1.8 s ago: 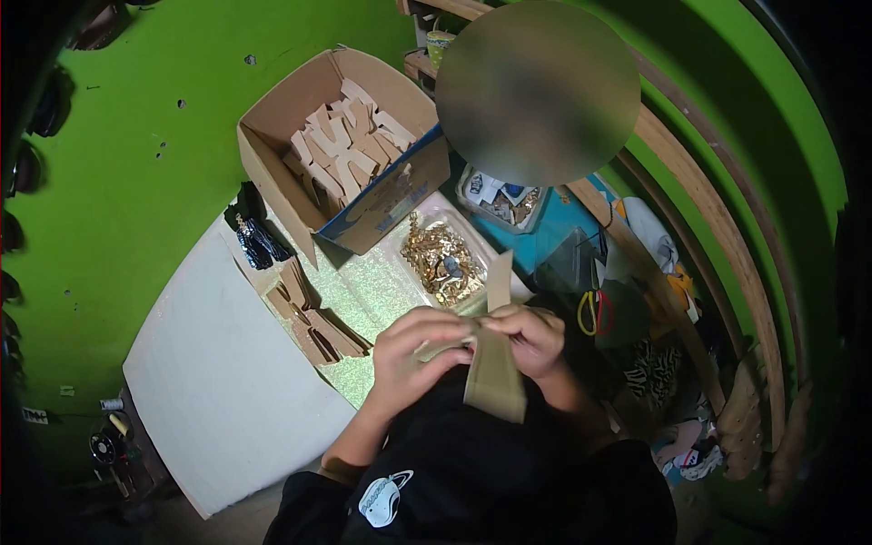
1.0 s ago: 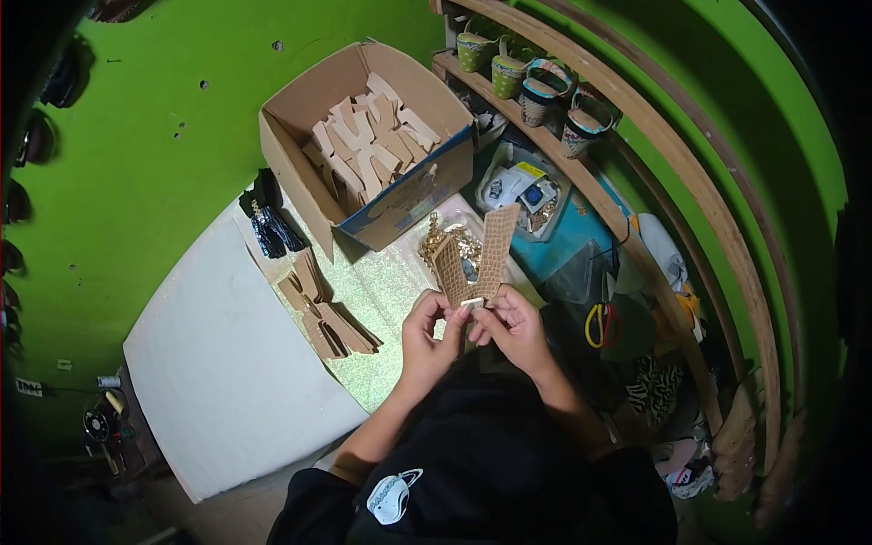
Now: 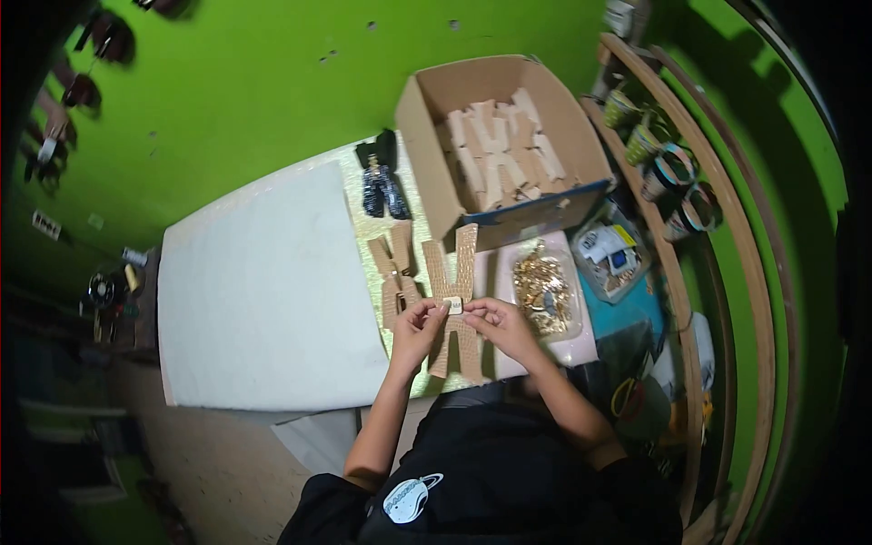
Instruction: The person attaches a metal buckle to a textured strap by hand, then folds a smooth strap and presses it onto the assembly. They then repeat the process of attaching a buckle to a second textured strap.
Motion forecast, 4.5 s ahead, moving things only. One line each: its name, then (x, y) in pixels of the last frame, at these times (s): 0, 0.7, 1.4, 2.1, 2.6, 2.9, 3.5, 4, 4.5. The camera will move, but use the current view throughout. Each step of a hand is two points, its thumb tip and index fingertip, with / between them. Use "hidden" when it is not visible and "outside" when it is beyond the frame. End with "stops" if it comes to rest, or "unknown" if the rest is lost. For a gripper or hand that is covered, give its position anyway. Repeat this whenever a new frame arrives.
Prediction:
tan textured strap with square buckle: (454, 304) (394, 273) stops
tan textured H-shaped strap: hidden hidden hidden hidden hidden hidden (522, 149) (530, 97) (544, 159)
left hand: (445, 308)/(447, 307) (384, 277)/(380, 269) (384, 285)/(373, 275) (421, 231)/(410, 210) (521, 157)/(523, 121) (514, 192)/(505, 140) (510, 170)/(503, 138) (498, 118)/(510, 116) (536, 179)/(534, 170)
right hand: (467, 320)/(464, 309) (405, 286)/(403, 274) (408, 286)/(409, 271) (453, 232)/(449, 223) (547, 152)/(553, 153) (539, 175)/(542, 171) (535, 170)/(538, 173) (580, 138)/(578, 130) (579, 236)/(579, 229)

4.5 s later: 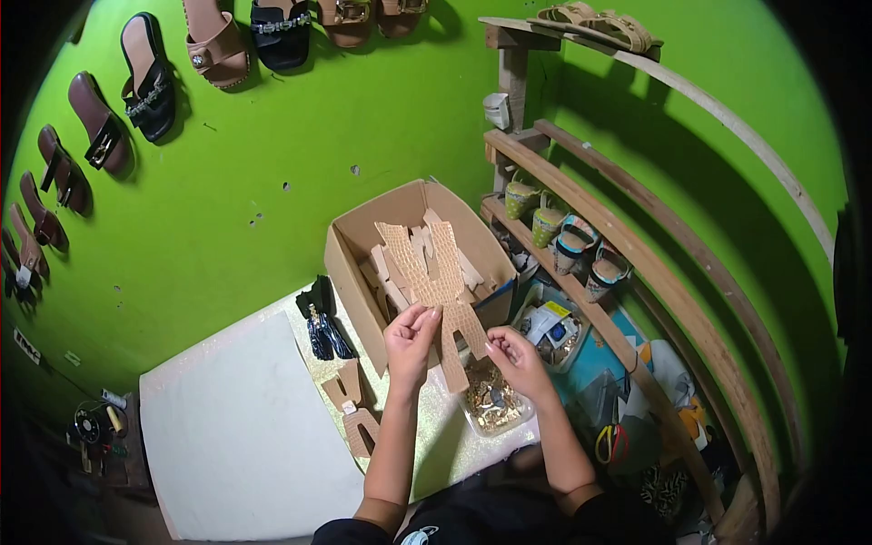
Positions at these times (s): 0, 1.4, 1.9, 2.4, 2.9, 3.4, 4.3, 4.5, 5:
tan textured H-shaped strap: (440, 293) (459, 418) (473, 427) (471, 450) (461, 457) (441, 438) (464, 394) (470, 394) (487, 401)
small gold metal buckle: hidden hidden hidden hidden hidden hidden (501, 400) (493, 406) (500, 422)
left hand: (434, 315)/(432, 306) (457, 432)/(454, 407) (468, 424)/(414, 389) (475, 454)/(470, 448) (461, 459)/(461, 454) (437, 441)/(436, 435) (458, 403)/(454, 387) (462, 406)/(461, 391) (482, 414)/(479, 392)
right hand: (488, 345)/(487, 339) (519, 416)/(516, 398) (497, 431)/(492, 426) (495, 420)/(493, 420) (492, 394)/(488, 394) (493, 391)/(493, 388) (505, 404)/(500, 395) (500, 408)/(498, 402) (501, 424)/(503, 416)

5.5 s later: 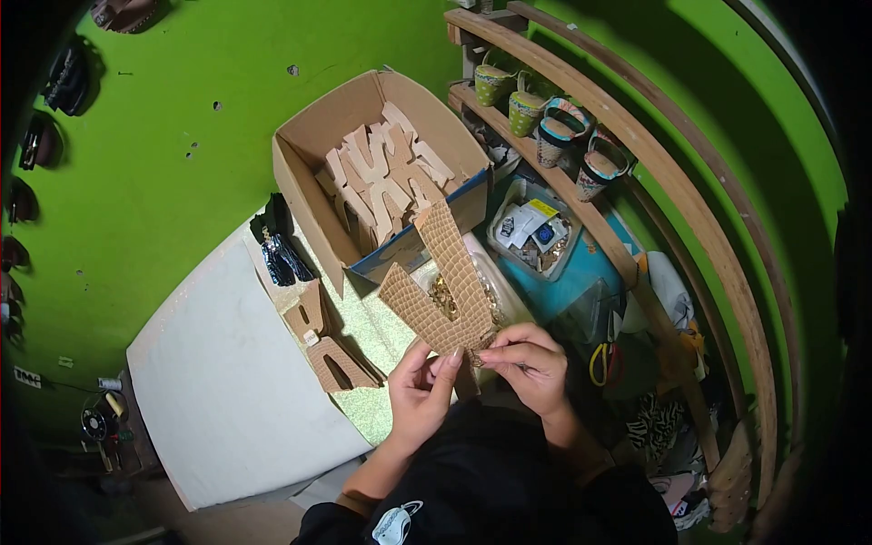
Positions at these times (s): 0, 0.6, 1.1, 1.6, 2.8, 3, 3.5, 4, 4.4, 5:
tan textured H-shaped strap: (465, 341) (465, 355) (406, 377) (355, 411) (385, 377) (395, 372) (401, 372) (399, 374) (399, 380) (389, 370)
small gold metal buckle: (478, 360) (477, 370) (414, 388) (358, 421) (386, 391) (391, 387) hidden hidden hidden (387, 382)
left hand: (457, 358)/(452, 330) (460, 370)/(460, 348) (401, 387)/(396, 359) (355, 418)/(346, 394) (371, 387)/(372, 354) (383, 387)/(386, 355) (387, 379)/(390, 351) (387, 378)/(387, 350) (386, 382)/(387, 355) (376, 376)/(374, 358)
right hand: (484, 363)/(486, 353) (491, 369)/(485, 363) (424, 391)/(422, 382) (373, 430)/(373, 422) (418, 397)/(390, 391) (432, 398)/(394, 389) (437, 398)/(395, 388) (429, 395)/(393, 379) (431, 402)/(389, 391) (416, 397)/(399, 376)

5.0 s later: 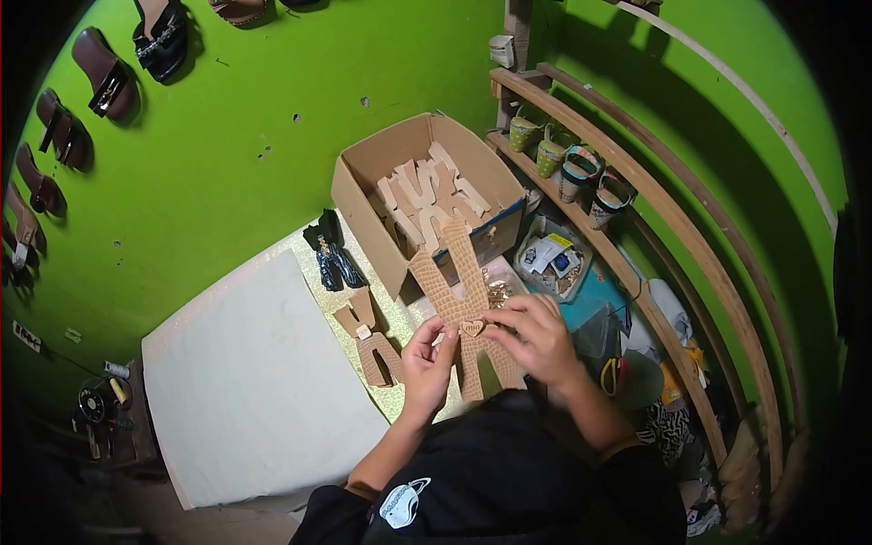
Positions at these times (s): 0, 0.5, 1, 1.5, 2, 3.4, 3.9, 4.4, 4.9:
tan textured H-shaped strap: (470, 322) (473, 323) (478, 325) (475, 331) (477, 329) (479, 339) (479, 340) (411, 330) (356, 331)
small gold metal buckle: (471, 327) (475, 328) (478, 332) (481, 331) (486, 333) (483, 342) (479, 340) (413, 335) (357, 331)
left hand: (456, 331)/(454, 318) (457, 334)/(455, 322) (464, 337)/(461, 323) (465, 334)/(463, 329) (469, 334)/(466, 328) (469, 348)/(469, 341) (473, 343)/(470, 342) (404, 345)/(400, 333) (351, 341)/(342, 333)
right hand: (490, 342)/(485, 317) (480, 341)/(493, 323) (485, 343)/(492, 322) (478, 343)/(485, 317) (487, 339)/(504, 299) (486, 350)/(484, 340) (485, 345)/(485, 342) (423, 339)/(420, 319) (367, 332)/(362, 318)

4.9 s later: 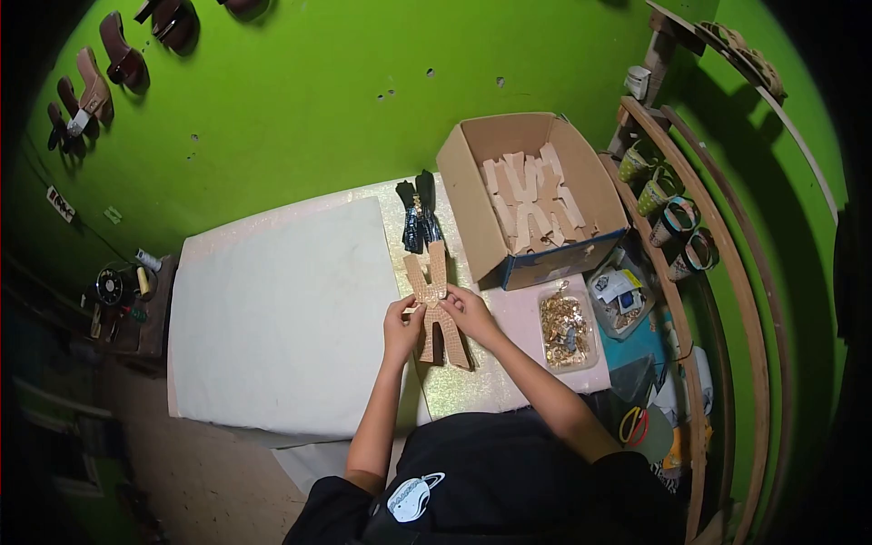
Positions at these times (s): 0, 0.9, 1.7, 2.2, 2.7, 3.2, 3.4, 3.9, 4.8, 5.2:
tan textured H-shaped strap: hidden hidden hidden hidden hidden hidden hidden hidden (556, 188) (565, 203)
stack of tan straps: (437, 323) (442, 319) (445, 313) (445, 309) stops
left hand: (422, 308)/(414, 297) (423, 303)/(415, 291) (426, 300)/(437, 295) (426, 293)/(439, 290) (421, 302)/(409, 294) (432, 324)/(421, 305) (464, 309)/(457, 287) (550, 246)/(549, 224) (552, 230)/(540, 214) (541, 202)/(555, 211)
right hand: (442, 304)/(440, 288) (447, 314)/(452, 294) (448, 300)/(450, 297) (449, 296)/(452, 292) (451, 310)/(466, 285) (445, 331)/(449, 304) (479, 317)/(484, 291) (571, 247)/(572, 233) (564, 209)/(561, 206) (607, 271)/(603, 257)

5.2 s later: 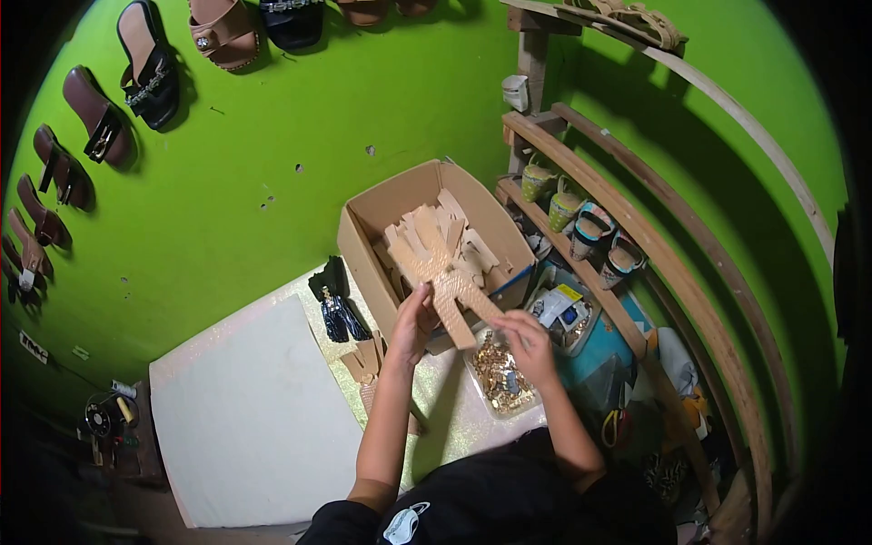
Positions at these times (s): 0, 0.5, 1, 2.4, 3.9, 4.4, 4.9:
tan textured H-shaped strap: (444, 277) (476, 330) (475, 380) (478, 399) (496, 390) stops
left hand: (419, 285)/(441, 283) (473, 337)/(482, 346) (472, 386)/(473, 388) (474, 401)/(474, 404) (504, 408)/(498, 383) (499, 408)/(497, 384) (501, 411)/(505, 386)
right hand: (507, 331)/(497, 320) (519, 394)/(516, 384) (534, 384)/(529, 377) (511, 390)/(509, 389) (510, 400)/(509, 378) (517, 399)/(517, 377) (514, 406)/(514, 384)

